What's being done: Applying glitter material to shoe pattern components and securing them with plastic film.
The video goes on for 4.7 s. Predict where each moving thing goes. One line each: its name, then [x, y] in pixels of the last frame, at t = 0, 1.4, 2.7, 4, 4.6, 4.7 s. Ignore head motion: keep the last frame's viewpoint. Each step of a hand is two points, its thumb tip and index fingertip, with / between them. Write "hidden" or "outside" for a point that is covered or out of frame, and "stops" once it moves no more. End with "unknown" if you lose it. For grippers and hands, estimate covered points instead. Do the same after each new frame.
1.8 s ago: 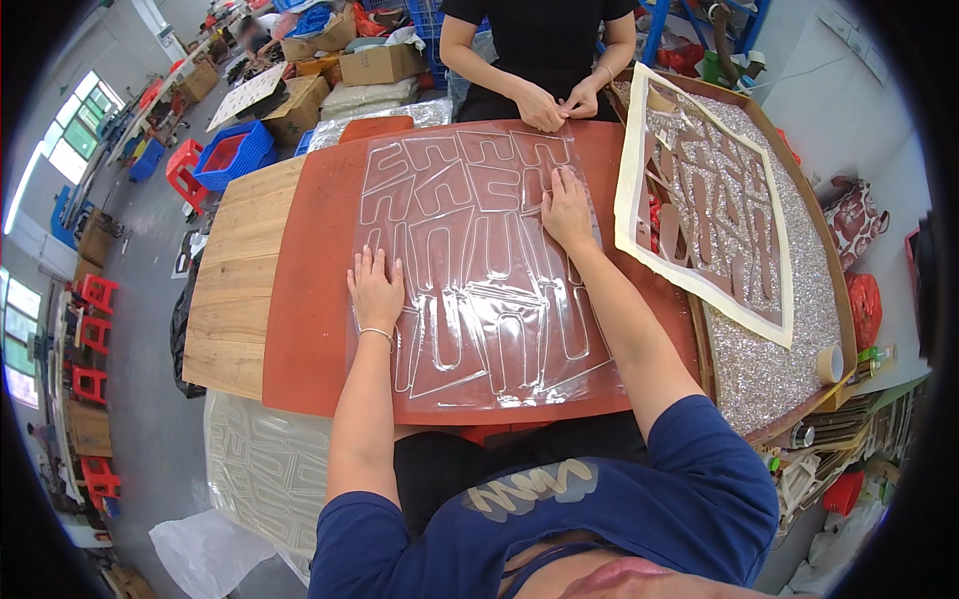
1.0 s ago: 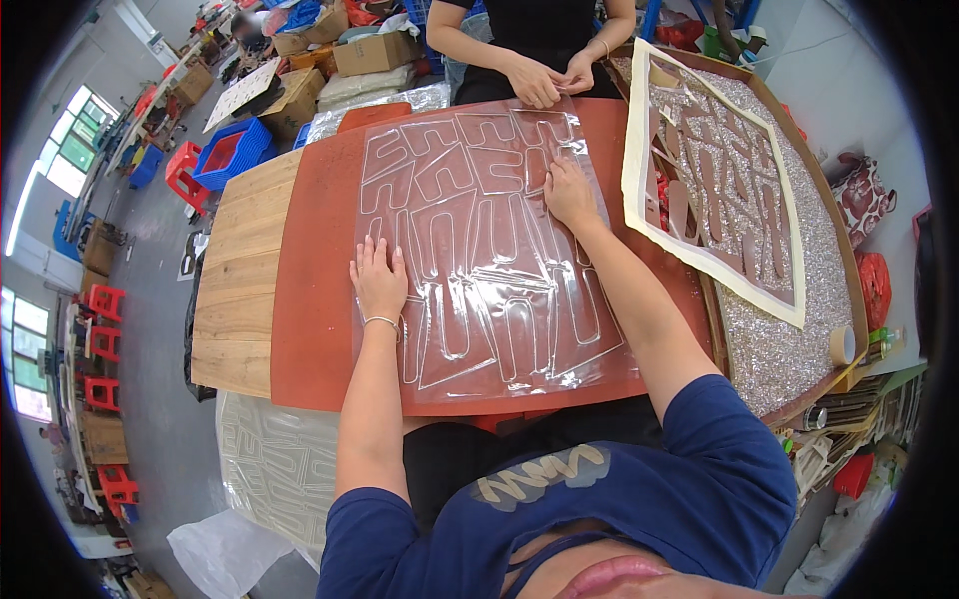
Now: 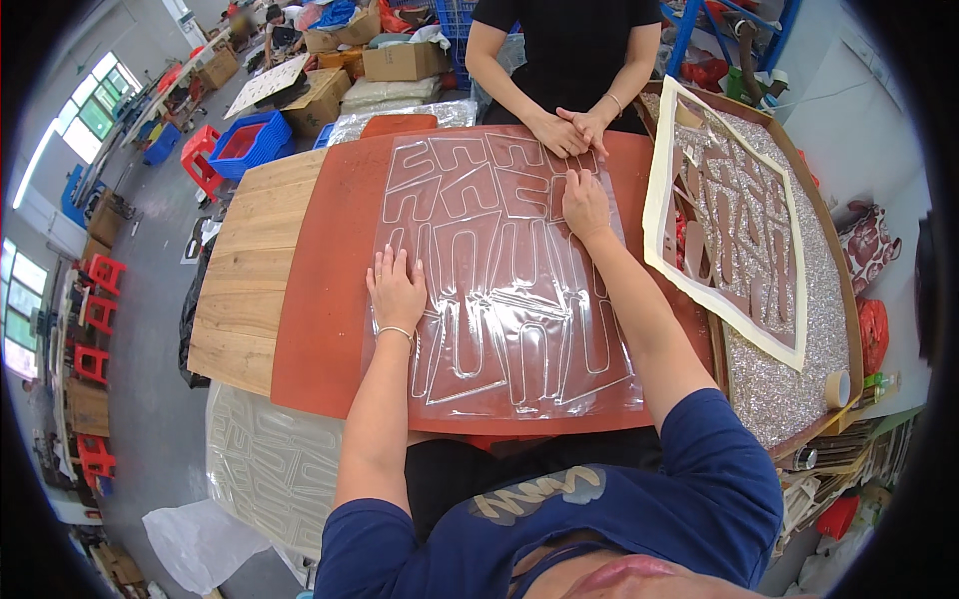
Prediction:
left hand: [416, 266]/[400, 251] [436, 171]/[423, 153] [437, 159]/[440, 152] [411, 188]/[415, 178] [390, 160]/[386, 159] [388, 167]/[390, 159]
right hand: [568, 188]/[570, 178] [510, 170]/[513, 160] [505, 267]/[493, 241] [542, 267]/[536, 247] [537, 267]/[531, 246] [533, 268]/[526, 250]

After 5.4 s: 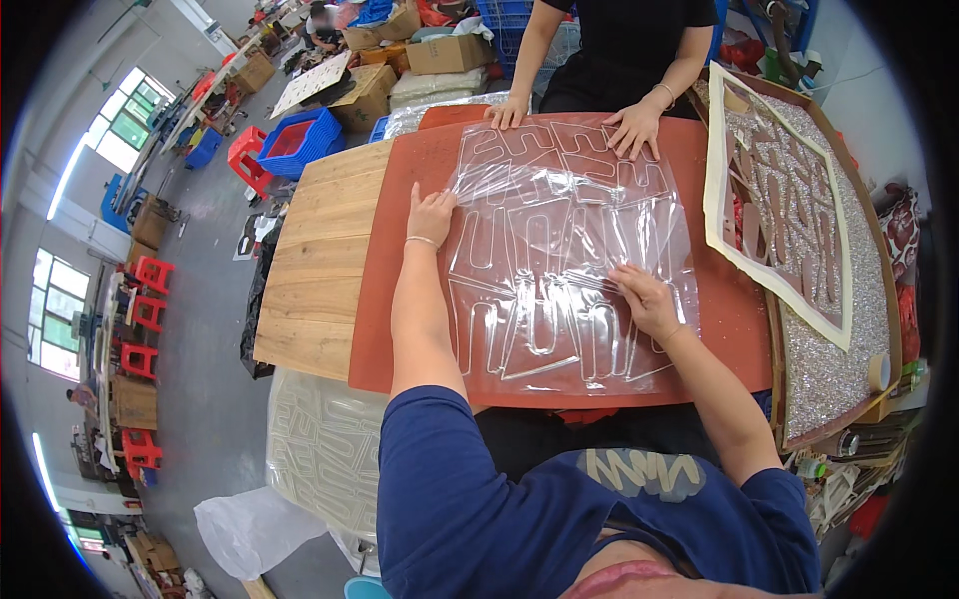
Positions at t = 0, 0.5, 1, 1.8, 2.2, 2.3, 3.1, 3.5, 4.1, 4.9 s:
clear plastic film: [562, 270] [567, 308] [559, 419] [598, 459] [565, 447] [565, 442] [497, 480] [443, 478] [345, 557] [270, 356]
left hand: [447, 205]/[452, 198] [409, 306]/[415, 294] [412, 463]/[415, 453] [578, 522]/[595, 505] [535, 529]/[539, 510] [497, 536]/[498, 516] [327, 565]/[321, 534] [268, 548]/[272, 521] outside [134, 261]/[132, 260]
right hand: [623, 287]/[614, 276] [620, 409]/[609, 400] [645, 525]/[636, 523] [642, 477]/[644, 469] [664, 307]/[660, 286] [660, 335]/[658, 314] [666, 397]/[664, 373] [552, 518]/[552, 491] outside/[416, 590] [388, 270]/[400, 272]

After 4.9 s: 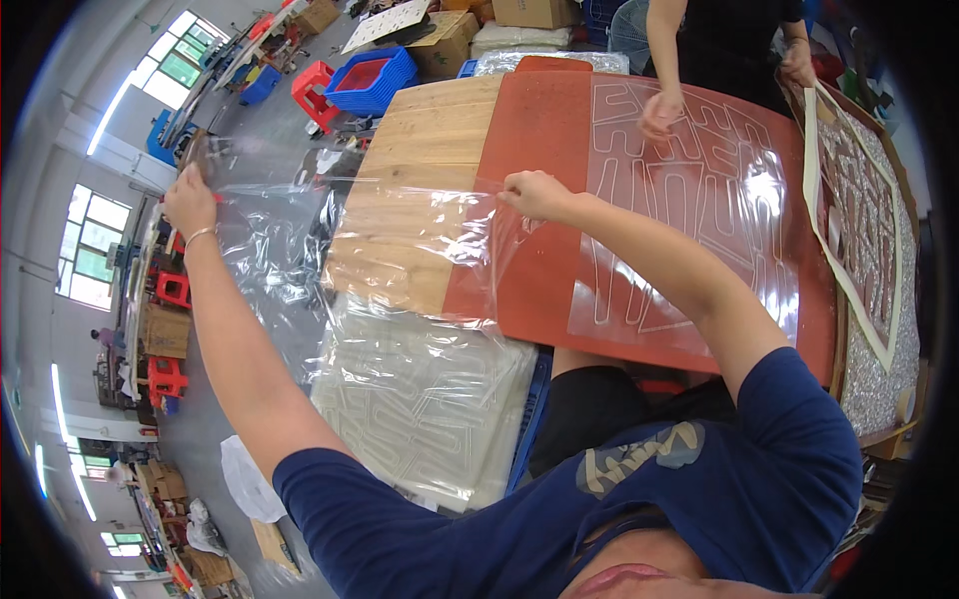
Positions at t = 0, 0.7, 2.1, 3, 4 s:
clear plastic film: [352, 277] [411, 240] [447, 228] stops
tape-framed pattern template: [857, 217] [857, 217] [857, 217] [857, 217] [713, 212]
left hand: [196, 165]/[192, 167] [324, 123]/[302, 128] [579, 307]/[556, 286] [606, 285]/[609, 282] [522, 186]/[586, 164]
right hand: [502, 199]/[511, 204] [530, 203]/[544, 182] [898, 364]/[865, 401] unknown

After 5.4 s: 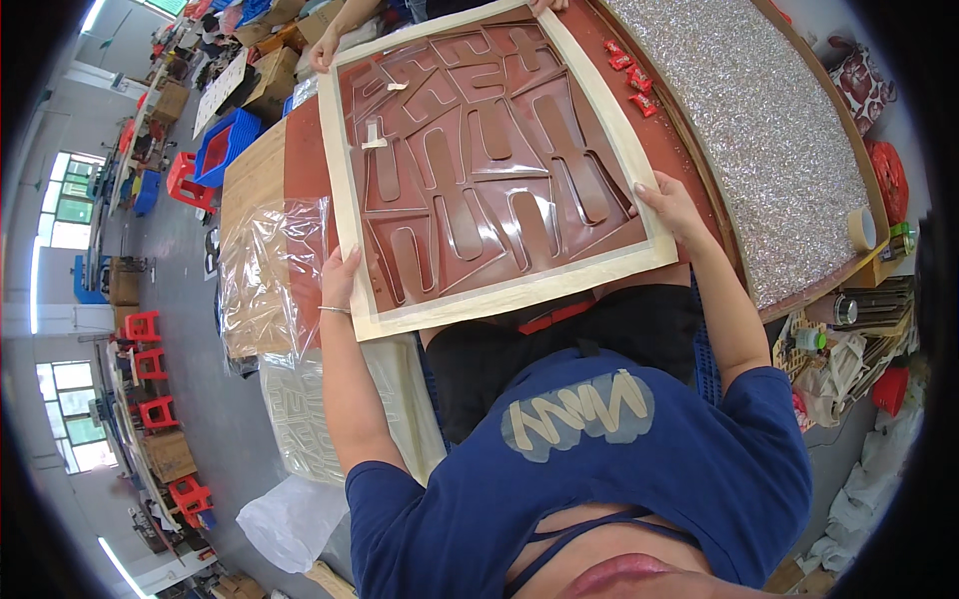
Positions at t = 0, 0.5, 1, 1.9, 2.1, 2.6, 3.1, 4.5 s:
tape-framed pattern template: [472, 168] [483, 168] [481, 167] [488, 168] [487, 168] [491, 171] [501, 172] [491, 177]
left hand: [357, 248]/[358, 241] [349, 249]/[353, 255] [347, 251]/[347, 257] [358, 269]/[360, 273] [359, 267]/[359, 273] [337, 260]/[343, 264] [351, 287]/[355, 283] [351, 292]/[353, 287]
right hand: [635, 187]/[631, 184] [641, 196]/[637, 175] [630, 195]/[625, 186] [640, 204]/[634, 194] [639, 206]/[634, 197] [657, 191]/[648, 182] [655, 213]/[648, 204] [655, 213]/[650, 204]

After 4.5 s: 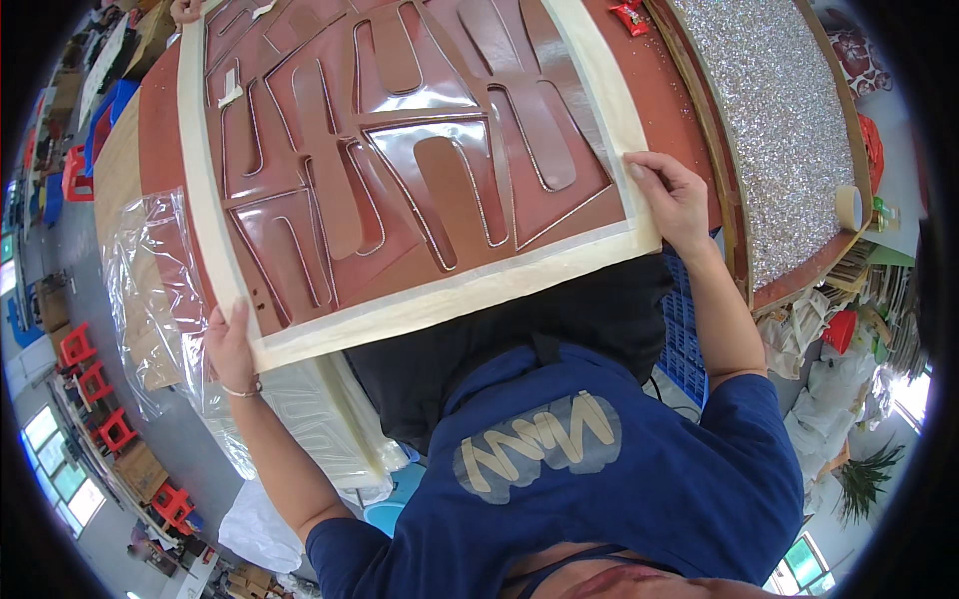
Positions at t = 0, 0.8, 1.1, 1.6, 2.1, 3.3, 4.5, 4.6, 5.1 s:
tape-framed pattern template: [393, 132] [395, 130] [394, 119] [377, 123] [374, 120] [380, 101] stops
left hand: [238, 304]/[240, 293] [244, 295]/[246, 286] [251, 292]/[252, 287] [252, 289]/[254, 285] [255, 291]/[259, 293] [330, 247]/[293, 214] [328, 230]/[296, 203] [326, 231]/[298, 204] [342, 152]/[333, 118]
right hand: [639, 167]/[631, 154] [635, 169]/[626, 155] [639, 178]/[637, 141] [490, 322]/[463, 222] [411, 340]/[360, 278] [413, 335]/[359, 276] [422, 196]/[404, 108] [413, 209]/[390, 129] [394, 229]/[367, 206]

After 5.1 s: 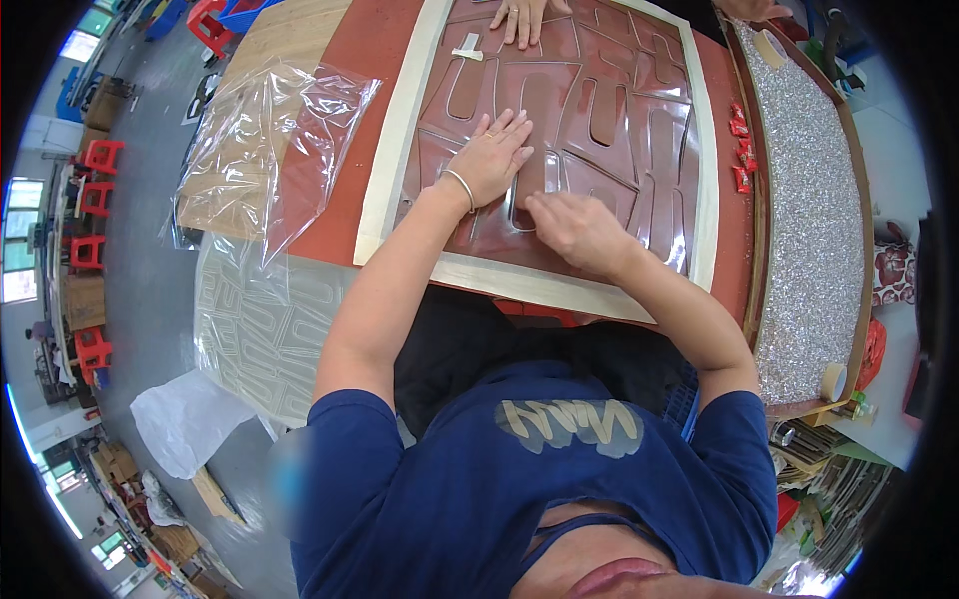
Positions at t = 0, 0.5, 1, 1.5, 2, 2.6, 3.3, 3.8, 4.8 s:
left hand: [527, 152]/[529, 125] [536, 158]/[534, 130] [531, 157]/[532, 129] [532, 159]/[532, 130] [536, 184]/[536, 163] [532, 176]/[535, 165] [535, 180]/[528, 161] [533, 177]/[523, 159] unknown
right hand: [544, 226]/[536, 199] [544, 234]/[534, 209] [541, 235]/[532, 211] [536, 236]/[529, 214] [544, 91]/[549, 67] [549, 81]/[548, 75] [536, 86]/[540, 73] [595, 104]/[614, 76] [583, 83]/[606, 57]

